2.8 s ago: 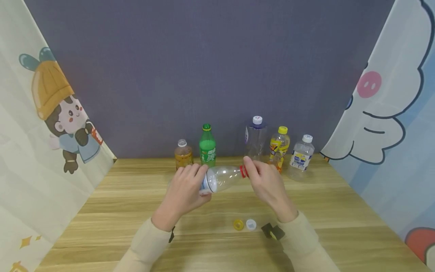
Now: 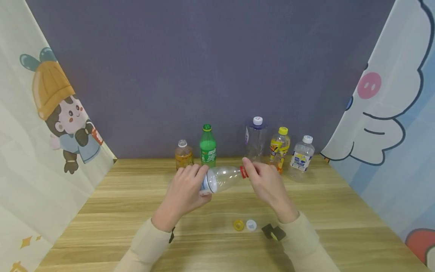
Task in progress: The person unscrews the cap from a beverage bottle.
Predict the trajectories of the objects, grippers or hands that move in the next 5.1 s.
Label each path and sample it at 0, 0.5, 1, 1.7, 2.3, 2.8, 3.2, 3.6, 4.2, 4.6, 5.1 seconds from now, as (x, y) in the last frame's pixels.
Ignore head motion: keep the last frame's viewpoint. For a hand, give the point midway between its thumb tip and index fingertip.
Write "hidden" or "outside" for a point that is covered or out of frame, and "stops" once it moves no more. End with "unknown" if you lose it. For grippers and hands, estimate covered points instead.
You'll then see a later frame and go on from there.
clear bottle with red and white label: (207, 181) (207, 182) (207, 182) (207, 181) (203, 178) (195, 174) (189, 175) (178, 170) (163, 163) (159, 161) (155, 159)
red bottle cap: (246, 172) (246, 172) (246, 172) (246, 171) (244, 176) (242, 180) (240, 188) (238, 194) (239, 197) (239, 199) (239, 202)
left hand: (209, 182) (209, 182) (209, 182) (209, 181) (205, 179) (199, 177) (193, 178) (183, 173) (168, 169) (163, 167) (161, 164)
right hand: (252, 171) (252, 171) (251, 171) (249, 170) (244, 171) (239, 184) (238, 194) (238, 199) (240, 202) (239, 204) (240, 207)

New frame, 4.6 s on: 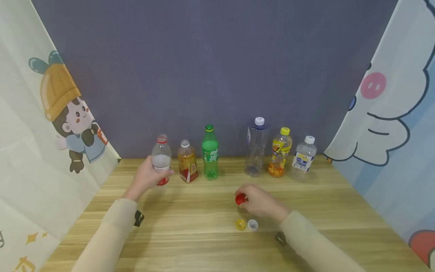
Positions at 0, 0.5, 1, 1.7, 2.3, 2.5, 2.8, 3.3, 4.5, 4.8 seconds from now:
red bottle cap: (241, 199) (241, 201) (240, 204) (241, 205) stops
right hand: (240, 203) (242, 206) (242, 210) (243, 211) (247, 194) (247, 182) (256, 162) (264, 152) (259, 156) (256, 157)

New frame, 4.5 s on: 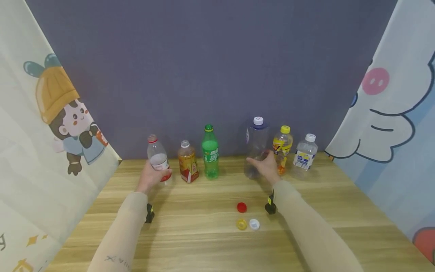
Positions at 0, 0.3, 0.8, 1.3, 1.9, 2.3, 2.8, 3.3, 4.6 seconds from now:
tall clear Ganten bottle with white cap: (256, 148) (255, 150) (254, 152) (254, 150) (254, 149) (249, 153) (246, 161) (241, 173) (237, 175)
left hand: (164, 166) (164, 166) (163, 166) (154, 173) (167, 169) (185, 162) (189, 155) (191, 158) (197, 167)
right hand: (259, 155) (256, 156) (256, 157) (254, 158) (256, 156) (251, 160) (249, 168) (245, 177) (245, 179)

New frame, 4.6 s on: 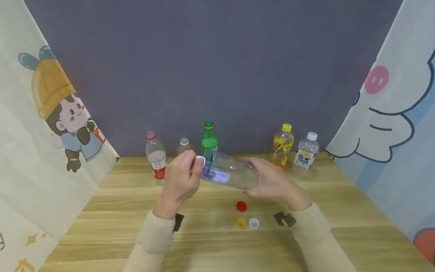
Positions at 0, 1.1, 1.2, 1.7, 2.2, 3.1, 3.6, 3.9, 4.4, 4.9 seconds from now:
tall clear Ganten bottle with white cap: (238, 174) (238, 175) (238, 175) (238, 177) (238, 179) (237, 172) (231, 167) (227, 169) (223, 173) (213, 170)
left hand: (198, 166) (195, 171) (195, 171) (196, 171) (195, 174) (201, 162) (226, 166) (225, 165) (224, 163) (220, 163)
right hand: (245, 178) (246, 178) (245, 178) (245, 179) (244, 184) (240, 179) (234, 177) (229, 178) (225, 184) (245, 171)

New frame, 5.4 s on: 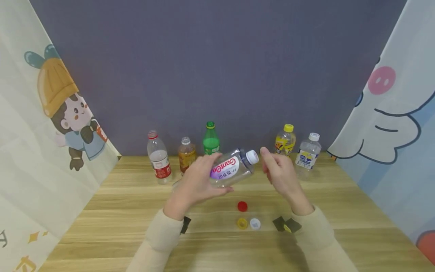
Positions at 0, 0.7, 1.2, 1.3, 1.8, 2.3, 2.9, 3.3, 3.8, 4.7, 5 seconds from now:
left hand: (228, 173) (233, 180) (231, 180) (230, 180) (229, 178) (231, 181) (230, 180) (229, 180) (229, 179) stops
right hand: (266, 163) (263, 167) (264, 171) (263, 171) (261, 168) (262, 171) (262, 169) stops

